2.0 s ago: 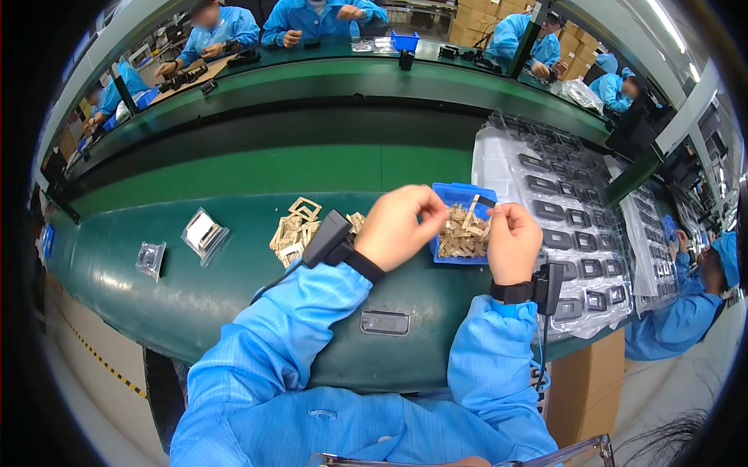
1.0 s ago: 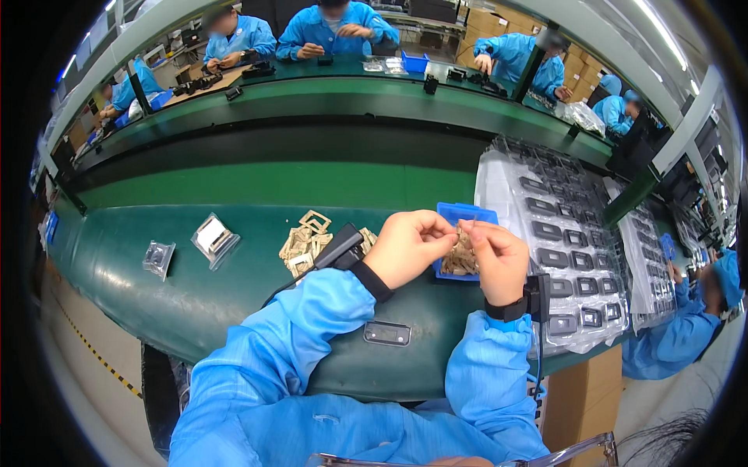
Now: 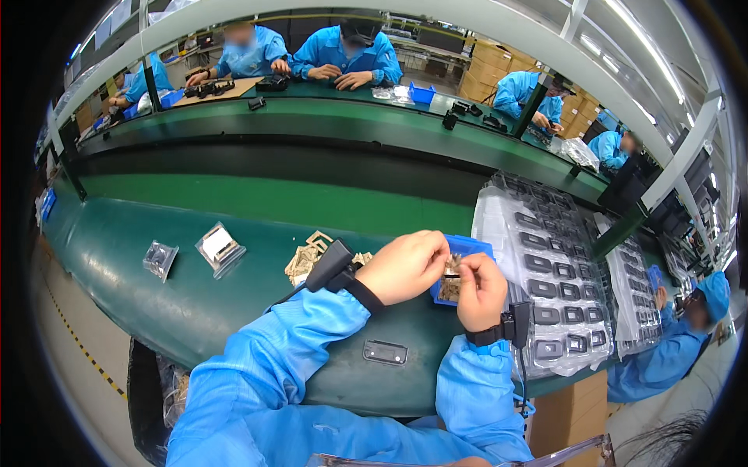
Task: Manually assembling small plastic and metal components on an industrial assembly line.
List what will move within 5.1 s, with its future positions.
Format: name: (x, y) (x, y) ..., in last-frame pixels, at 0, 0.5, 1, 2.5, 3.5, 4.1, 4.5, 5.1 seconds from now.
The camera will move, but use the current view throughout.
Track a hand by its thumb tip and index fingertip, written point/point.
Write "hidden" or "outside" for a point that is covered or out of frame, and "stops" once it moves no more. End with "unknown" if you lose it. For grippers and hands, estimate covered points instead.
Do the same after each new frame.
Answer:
adhesive gasket frame with tan backing: (452, 269) (482, 254) (464, 249) (383, 351) (384, 350) (383, 351) (385, 354) hidden
left hand: (445, 259)/(442, 257) (448, 269)/(450, 258) (450, 258)/(453, 244) (365, 365)/(377, 346) (369, 363)/(378, 357) (373, 336)/(374, 329) (375, 343)/(378, 333) (384, 341)/(382, 336)
right hand: (466, 267)/(465, 266) (496, 253)/(494, 253) (467, 262)/(471, 253) (400, 365)/(409, 350) (401, 366)/(407, 347) (400, 344)/(406, 337) stops

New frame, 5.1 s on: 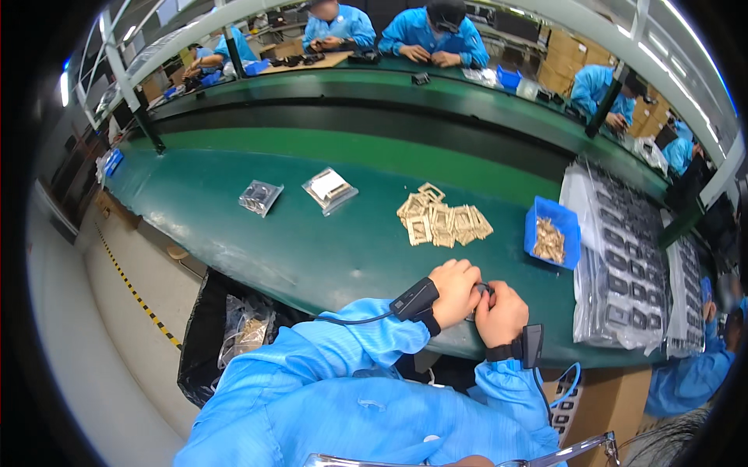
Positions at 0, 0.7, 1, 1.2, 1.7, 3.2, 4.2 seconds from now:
black plastic cover with window: (482, 294) (486, 296) (522, 272) (537, 261) (532, 244) (538, 265) (537, 251)
left hand: (474, 288)/(473, 283) (493, 274)/(491, 262) (515, 261)/(512, 258) (531, 248)/(532, 241) (520, 234)/(519, 229) (532, 256)/(537, 250) (531, 248)/(523, 245)
right hand: (485, 293)/(490, 287) (490, 289)/(498, 272) (529, 269)/(535, 256) (547, 253)/(549, 247) (528, 262)/(539, 253) (546, 257)/(543, 255) (534, 260)/(533, 247)

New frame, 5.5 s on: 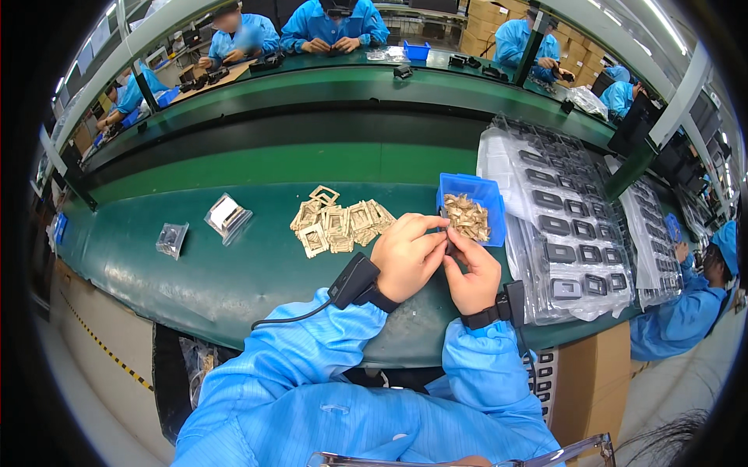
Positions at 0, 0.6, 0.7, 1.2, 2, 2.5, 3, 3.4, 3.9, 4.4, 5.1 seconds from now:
black plastic cover with window: (450, 245) (446, 238) (445, 230) (491, 227) (440, 262) (440, 267) (418, 299) hidden hidden hidden hidden
left hand: (441, 244)/(443, 236) (441, 238)/(440, 232) (432, 226)/(433, 220) (449, 219)/(452, 211) (432, 251)/(434, 246) (436, 260)/(418, 262) (430, 279)/(404, 291) (374, 298)/(367, 295) (328, 281)/(319, 283) (316, 248)/(313, 247) (314, 238)/(307, 229)
right hand: (445, 257)/(450, 229) (444, 254)/(450, 226) (443, 252)/(451, 225) (496, 232)/(504, 220) (456, 246)/(453, 248) (461, 246)/(441, 247) (441, 311)/(437, 289) (560, 150)/(557, 142) (539, 151)/(537, 147) (549, 159)/(551, 151) (397, 286)/(407, 291)

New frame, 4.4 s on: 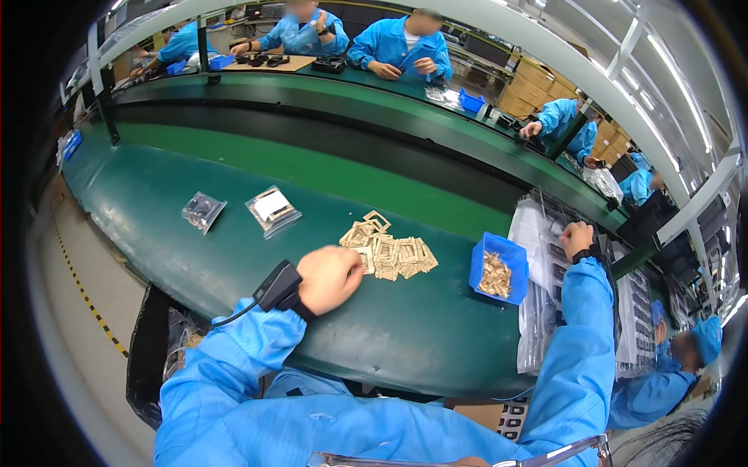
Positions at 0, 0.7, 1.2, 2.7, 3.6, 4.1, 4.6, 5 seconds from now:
adhesive gasket frame with tan backing: (363, 260) (353, 266) (432, 276) (499, 283) (498, 278) (504, 271) (454, 299) (421, 323)
left hand: (360, 271)/(356, 269) (350, 259)/(346, 249) (426, 264)/(425, 258) (486, 281)/(489, 275) (487, 277)/(485, 272) (489, 269)/(488, 265) (445, 294)/(449, 288) (415, 319)/(420, 314)
right hand: (563, 237)/(566, 230) (421, 321)/(428, 328) (455, 291)/(457, 276) (511, 280)/(507, 281) (503, 285)/(506, 278) (509, 286)/(514, 280) (445, 315)/(456, 302) (427, 343)/(436, 330)

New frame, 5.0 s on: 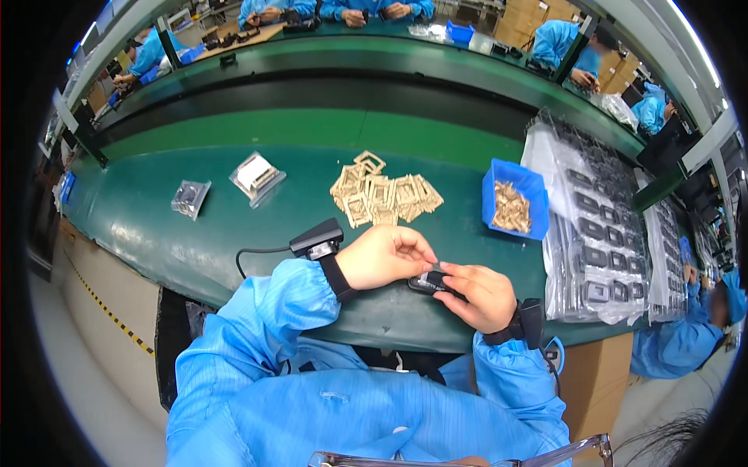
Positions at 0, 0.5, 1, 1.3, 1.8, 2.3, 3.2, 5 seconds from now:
black plastic cover with window: (430, 283) (431, 285) (433, 286) (432, 282) (436, 281) (430, 279) (435, 273) (444, 208)
left hand: (425, 268)/(431, 261) (418, 298)/(429, 261) (412, 300)/(419, 282) (410, 295)/(418, 278) (420, 304)/(425, 293) (415, 265)/(418, 252) (427, 264)/(428, 255) (436, 197)/(433, 193)
right hand: (443, 294)/(451, 279) (444, 298)/(447, 279) (440, 299)/(443, 277) (440, 301)/(443, 273) (442, 290)/(443, 270) (443, 267)/(445, 260) (440, 267)/(443, 256) (444, 235)/(450, 218)

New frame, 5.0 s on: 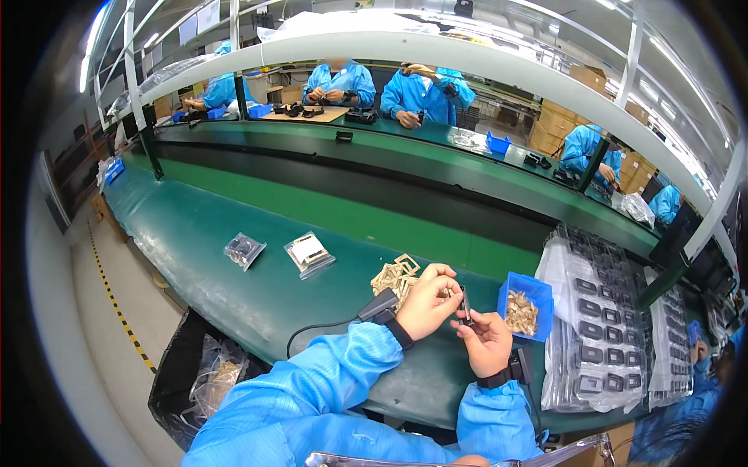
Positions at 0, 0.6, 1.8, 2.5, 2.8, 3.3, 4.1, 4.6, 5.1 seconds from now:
black plastic cover with window: (465, 307) (520, 377) (466, 408) (445, 398) (450, 396) (438, 386) (453, 374) (473, 367) (506, 373)
left hand: (460, 297)/(458, 294) (512, 300)/(516, 294) (458, 403)/(470, 395) (443, 388)/(432, 386) (443, 387)/(424, 386) (435, 368)/(432, 369) (445, 379)/(448, 370) (466, 380)/(467, 375) (503, 352)/(501, 349)
right hand: (462, 330)/(469, 316) (535, 387)/(536, 372) (478, 405)/(478, 402) (486, 393)/(461, 383) (443, 399)/(455, 367) (455, 384)/(457, 368) (449, 387)/(459, 366) (465, 387)/(474, 368) (497, 393)/(514, 376)

